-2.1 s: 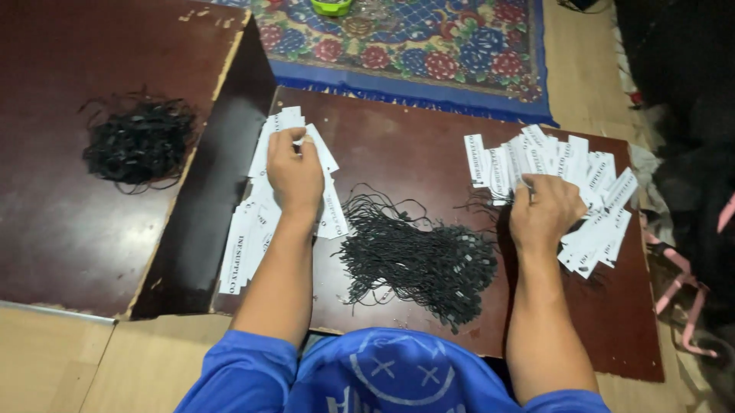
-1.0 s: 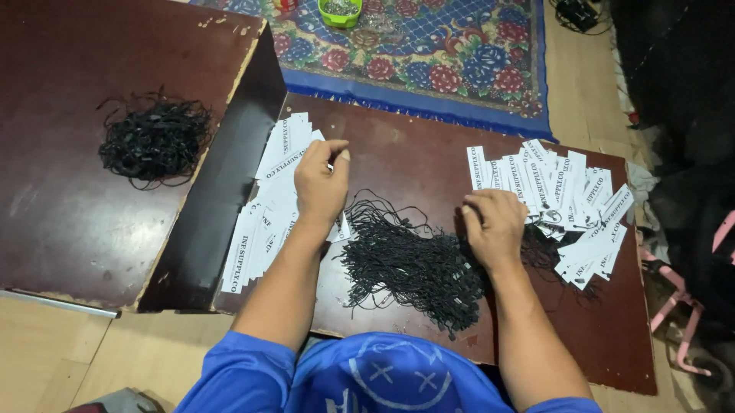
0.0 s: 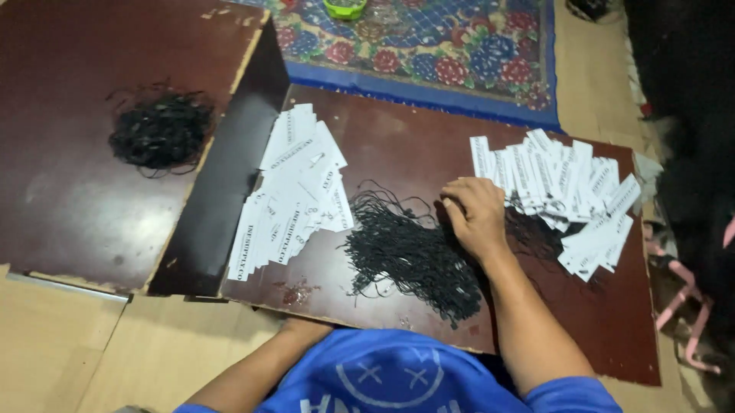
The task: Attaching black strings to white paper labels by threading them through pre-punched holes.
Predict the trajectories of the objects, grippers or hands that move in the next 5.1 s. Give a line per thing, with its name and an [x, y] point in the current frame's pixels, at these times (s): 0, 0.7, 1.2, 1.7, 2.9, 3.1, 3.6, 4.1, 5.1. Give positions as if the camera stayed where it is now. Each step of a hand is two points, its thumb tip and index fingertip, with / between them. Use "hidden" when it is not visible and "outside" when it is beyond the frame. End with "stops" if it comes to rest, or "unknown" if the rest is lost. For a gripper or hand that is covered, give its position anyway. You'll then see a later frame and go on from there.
thin black tag string: hidden hidden hidden hidden [420, 204] [424, 199] [426, 183] [416, 194] [404, 202]
left hand: [335, 301]/[336, 289] [306, 326]/[310, 320] [338, 190]/[323, 180] [371, 183]/[363, 171] [421, 217]/[425, 195] [410, 202]/[407, 200] [372, 175]/[374, 175] [390, 195]/[392, 189] [374, 176]/[373, 169]
right hand: [445, 199]/[444, 193] [446, 197]/[443, 193] [429, 211]/[427, 204] [422, 210]/[421, 207] [424, 209]/[429, 208] [440, 202]/[443, 201] [478, 193]/[477, 189] [441, 203]/[440, 197] [428, 208]/[427, 211]

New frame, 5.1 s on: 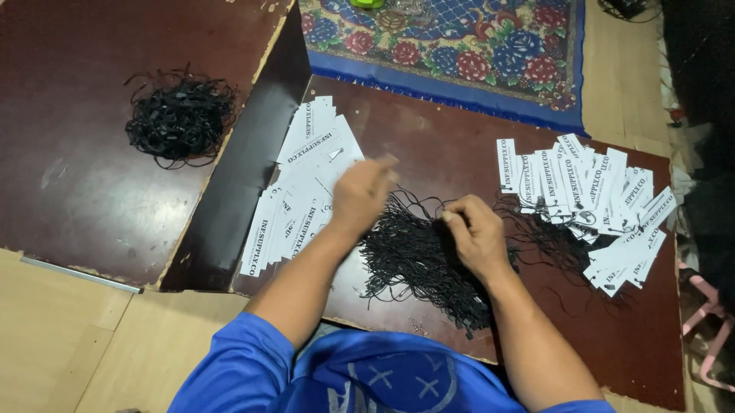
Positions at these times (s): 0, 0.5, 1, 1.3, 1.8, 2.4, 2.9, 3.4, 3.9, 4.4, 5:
white printed paper label: [308, 148] [318, 140] [327, 140] [338, 133] [426, 192] [443, 215] [433, 228] [430, 231] [445, 186] [468, 169] [510, 157]
thin black tag string: [423, 203] [427, 202] [428, 203] [429, 202] [455, 208] [456, 216] [452, 215] [448, 217] [442, 215] [440, 200] [460, 185]
left hand: [393, 174]/[392, 166] [329, 152]/[306, 138] [319, 150]/[316, 140] [336, 142]/[337, 146] [436, 183]/[441, 177] [452, 209]/[461, 192] [447, 204]/[455, 202] [449, 201]/[449, 211] [428, 182]/[432, 187] [420, 173]/[418, 179] [422, 181]/[414, 186]
right hand: [448, 211]/[447, 213] [456, 208]/[455, 212] [455, 208]/[453, 213] [455, 210]/[453, 213] [467, 202]/[463, 208] [466, 201]/[468, 205] [459, 205]/[461, 211] [454, 211]/[451, 207] [465, 205]/[467, 204] [478, 201]/[479, 200] [510, 193]/[510, 191]

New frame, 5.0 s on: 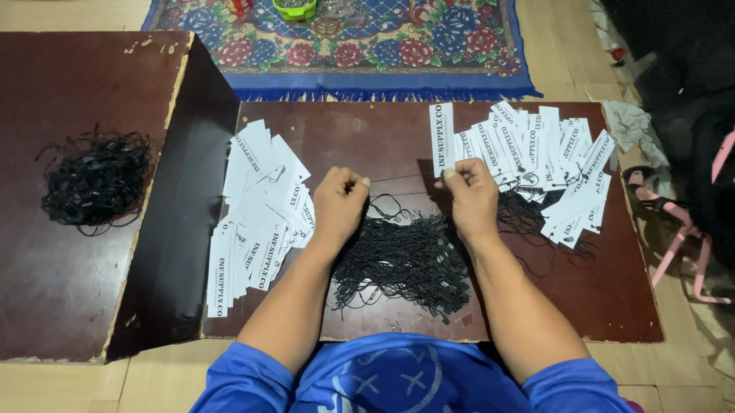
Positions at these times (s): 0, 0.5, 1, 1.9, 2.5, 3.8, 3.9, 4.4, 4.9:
white printed paper label: [442, 140] [496, 123] [507, 131] [493, 135] hidden hidden hidden hidden hidden
thin black tag string: [402, 178] [443, 195] [466, 191] hidden hidden hidden hidden hidden hidden
thin black tag string: hidden hidden hidden hidden [390, 200] [392, 202] [392, 202] [406, 178] [396, 180]
left hand: [365, 183]/[360, 189] [398, 218]/[398, 214] [378, 192]/[382, 187] [332, 166]/[334, 160] [381, 200]/[382, 195] [392, 207]/[399, 190] [392, 208]/[398, 190] [365, 184]/[367, 183] [343, 170]/[351, 163]
right hand: [451, 174]/[451, 173] [505, 158]/[514, 146] [516, 161]/[517, 149] [483, 166]/[482, 161] [401, 218]/[405, 214] [399, 210]/[397, 208] [400, 210]/[400, 209] [456, 170]/[451, 176] [454, 170]/[449, 177]

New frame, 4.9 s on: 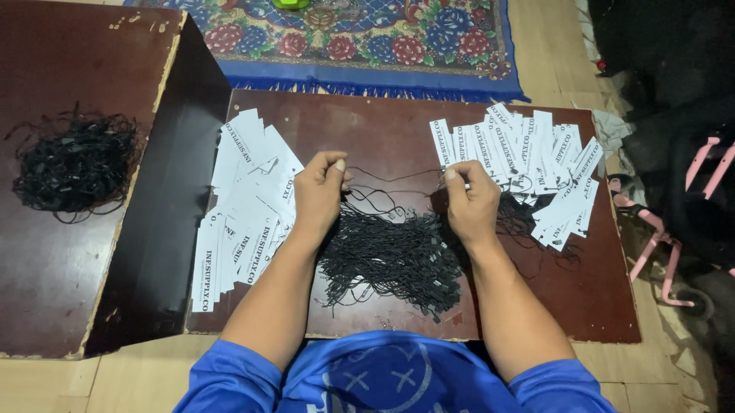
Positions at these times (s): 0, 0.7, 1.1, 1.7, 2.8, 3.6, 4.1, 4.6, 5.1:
white printed paper label: [239, 145] [239, 145] [239, 145] [239, 145] [242, 144] [252, 143] [244, 132] [347, 175] [380, 196]
thin black tag string: [394, 177] [392, 190] [393, 205] [396, 204] [390, 201] [388, 204] [390, 211] [393, 205] [402, 215]
left hand: [341, 164]/[348, 158] [352, 173]/[364, 166] [390, 197]/[401, 178] [392, 199]/[400, 176] [259, 160]/[239, 153] [259, 164]/[247, 166] [242, 161]/[241, 159] [323, 178]/[322, 156] [355, 194]/[356, 167]
right hand: [452, 169]/[447, 176] [432, 186]/[429, 189] [397, 209]/[397, 198] [402, 204]/[403, 207] [415, 192]/[415, 196] [410, 194]/[411, 200] [410, 198]/[412, 203] [405, 198]/[406, 201] [406, 201]/[406, 205]

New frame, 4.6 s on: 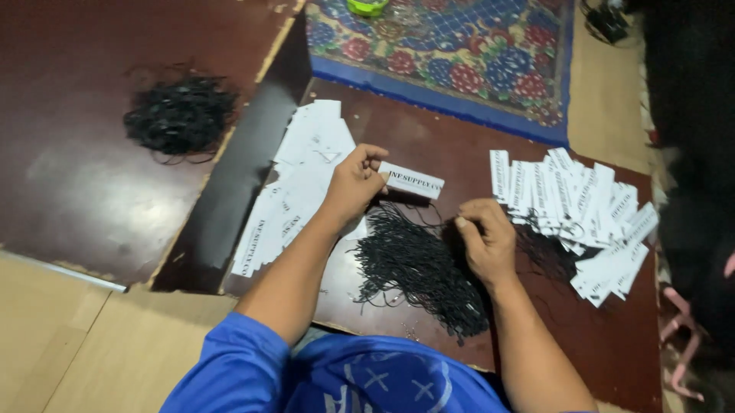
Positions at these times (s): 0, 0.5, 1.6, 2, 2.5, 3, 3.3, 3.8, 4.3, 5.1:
white printed paper label: [410, 180] [438, 208] [430, 208] [442, 226] [430, 240] [429, 240] [427, 239] [465, 185] [478, 178] [515, 170]
thin black tag string: [447, 219] [450, 231] [451, 215] [459, 220] [448, 222] [447, 222] [444, 223] [441, 208] [451, 217] [459, 200]
left hand: [383, 178]/[387, 157] [413, 200]/[419, 175] [434, 176]/[438, 173] [454, 203]/[461, 201] [445, 215]/[451, 214] [446, 215]/[447, 221] [443, 212]/[443, 219] [422, 186]/[424, 190] [440, 209]/[439, 200] [424, 201]/[414, 206]
right hand: [461, 215]/[461, 219] [458, 218]/[456, 223] [466, 212]/[465, 218] [471, 209]/[469, 216] [454, 218]/[457, 223] [452, 223]/[454, 218] [450, 223]/[446, 215] [473, 210]/[470, 212] [480, 210]/[479, 209] [508, 200]/[508, 201]

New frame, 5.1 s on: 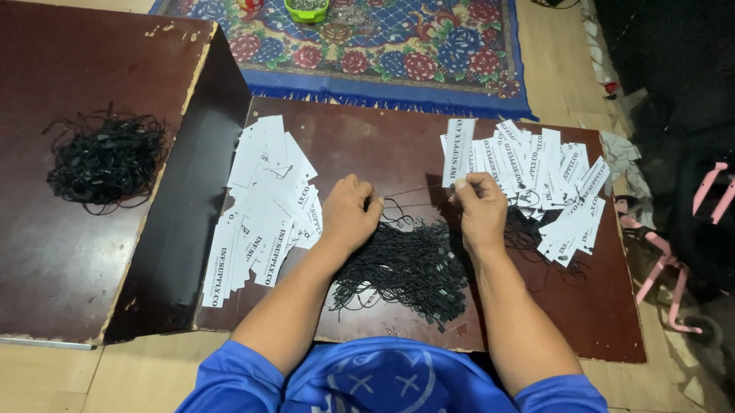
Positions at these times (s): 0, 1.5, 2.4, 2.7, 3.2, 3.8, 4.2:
white printed paper label: [458, 153] [549, 159] [531, 159] stops
thin black tag string: [413, 192] [508, 212] hidden hidden hidden hidden hidden
thin black tag string: hidden hidden [403, 214] [404, 212] [406, 215] [410, 189] [409, 179]
left hand: [379, 199]/[370, 206] [371, 188]/[373, 189] [390, 206]/[390, 199] [390, 206]/[391, 199] [407, 229]/[411, 204] [373, 188]/[373, 189] [352, 174]/[351, 176]
right hand: [460, 182]/[459, 183] [550, 187]/[549, 180] [421, 218]/[425, 215] [419, 221]/[426, 219] [413, 212]/[415, 210] [454, 188]/[452, 182] [472, 182]/[473, 174]

